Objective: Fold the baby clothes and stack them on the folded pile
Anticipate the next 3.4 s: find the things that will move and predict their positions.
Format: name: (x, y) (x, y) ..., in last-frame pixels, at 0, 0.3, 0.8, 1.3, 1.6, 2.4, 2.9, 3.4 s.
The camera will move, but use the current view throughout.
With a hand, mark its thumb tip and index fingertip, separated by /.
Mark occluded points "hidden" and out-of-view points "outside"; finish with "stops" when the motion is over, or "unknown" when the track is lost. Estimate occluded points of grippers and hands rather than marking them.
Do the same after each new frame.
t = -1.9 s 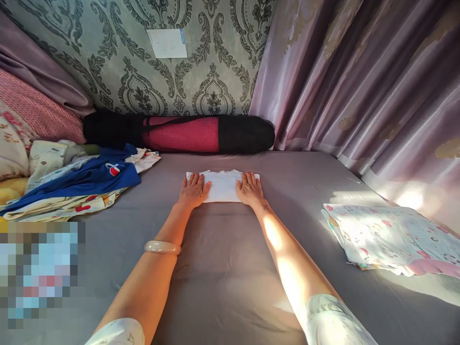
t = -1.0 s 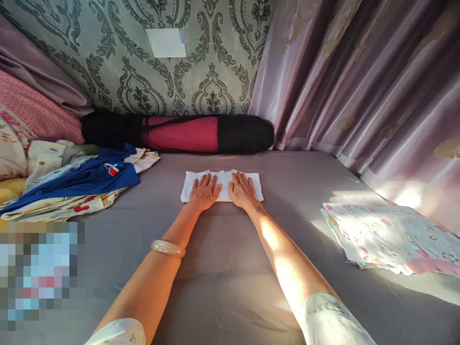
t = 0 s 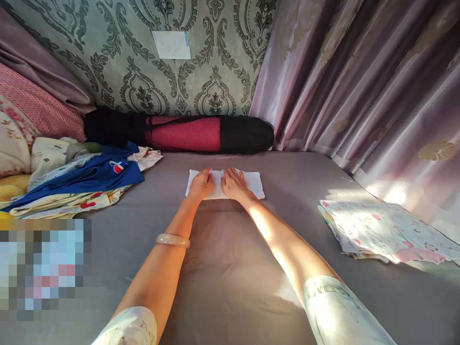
left hand: (210, 175)/(214, 170) (202, 178)/(205, 170) (193, 170)/(196, 163) (186, 170)/(188, 163) (183, 171)/(185, 164) (185, 164)/(189, 163) (212, 179)/(215, 172) (220, 180)/(218, 174)
right hand: (223, 178)/(224, 171) (217, 181)/(220, 174) (208, 180)/(212, 172) (201, 179)/(205, 171) (199, 182)/(203, 174) (195, 177)/(197, 169) (219, 182)/(218, 175) (237, 180)/(237, 173)

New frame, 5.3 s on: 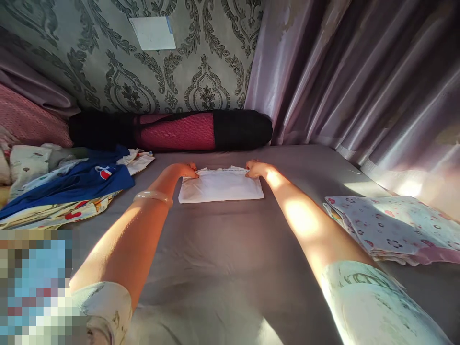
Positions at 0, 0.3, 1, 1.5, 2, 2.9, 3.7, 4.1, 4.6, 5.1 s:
white baby garment: (221, 185) (222, 184) (225, 200) (225, 219) stops
right hand: (248, 177)/(245, 171) (250, 175)/(247, 169) (271, 195)/(260, 193) (279, 224)/(260, 221) (231, 211)/(228, 195) (241, 203)/(242, 192) (241, 203)/(239, 191) (240, 202)/(239, 191) (231, 205)/(230, 192) (215, 203)/(218, 190)

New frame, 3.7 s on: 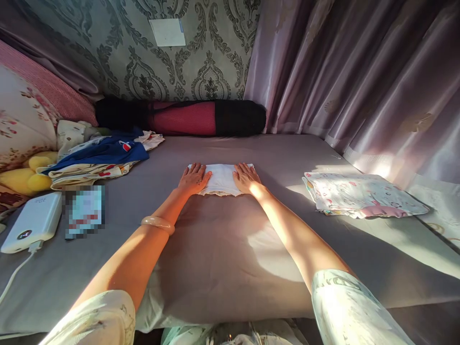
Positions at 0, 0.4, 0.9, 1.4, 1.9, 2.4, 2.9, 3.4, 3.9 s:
left hand: (210, 172)/(206, 167) (211, 171)/(207, 166) (222, 176)/(219, 168) (199, 174)/(199, 165) (190, 174)/(193, 165) (178, 174)/(179, 166) (177, 174)/(179, 166) (172, 174)/(172, 165) (175, 173)/(178, 164)
right hand: (235, 173)/(234, 166) (234, 171)/(234, 165) (227, 173)/(227, 166) (214, 171)/(217, 163) (211, 172)/(213, 165) (200, 174)/(205, 166) (189, 174)/(194, 166) (181, 176)/(185, 167) (192, 169)/(191, 160)

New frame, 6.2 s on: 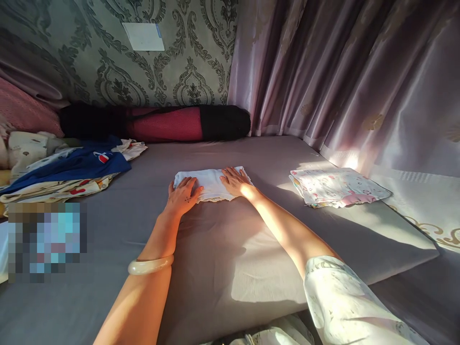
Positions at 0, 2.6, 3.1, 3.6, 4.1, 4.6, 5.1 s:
white baby garment: (212, 184) (213, 185) (211, 184) (263, 176) (332, 174) (372, 180) (355, 181)
right hand: (222, 177)/(222, 171) (241, 178)/(244, 177) unknown

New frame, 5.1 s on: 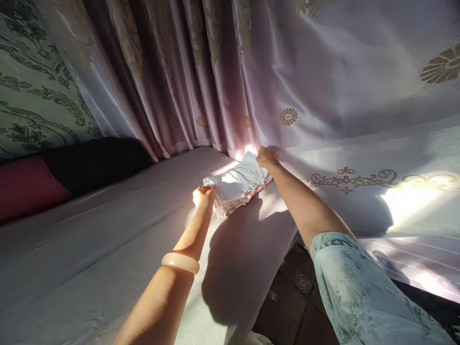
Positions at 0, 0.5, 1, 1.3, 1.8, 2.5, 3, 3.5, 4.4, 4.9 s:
left hand: (216, 186)/(212, 189) (219, 191)/(212, 185) (225, 190)/(220, 181) (231, 195)/(228, 184) (233, 202)/(229, 188) (190, 227)/(186, 212) (133, 245)/(130, 232) (86, 262)/(79, 256) (30, 280)/(45, 265) outside
right hand: (260, 160)/(259, 156) (259, 165)/(259, 163) (243, 163)/(243, 165) (244, 165)/(244, 167) (240, 164)/(239, 164) (228, 177)/(225, 174) (210, 190)/(207, 188) (181, 201)/(180, 200) (90, 265)/(95, 247) (92, 263)/(97, 246)

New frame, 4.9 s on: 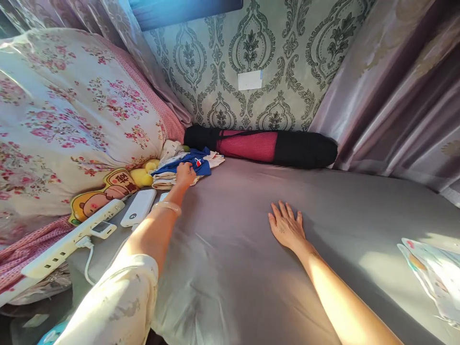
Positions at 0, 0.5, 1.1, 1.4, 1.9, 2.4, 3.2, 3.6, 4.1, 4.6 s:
blue baby T-shirt: (190, 163) (191, 163) (189, 160) (191, 159) (199, 162) (219, 170) (240, 186) (251, 189) (300, 203) (285, 220)
left hand: (191, 168)/(191, 165) (180, 169)/(182, 164) (176, 151)/(178, 144) (183, 147)/(187, 142) (214, 157)/(219, 153) (245, 181)/(254, 175) (283, 209)/(290, 197) (270, 207)/(281, 195) (297, 195)/(303, 190) (299, 208)/(302, 209)
right hand: (271, 215)/(273, 205) (271, 215)/(273, 205) (271, 215)/(273, 205) (271, 215)/(272, 205) (271, 215)/(272, 205) (272, 216)/(272, 206) (293, 205)/(285, 202) (318, 201)/(309, 200) (383, 206)/(365, 210) (342, 216)/(327, 211)

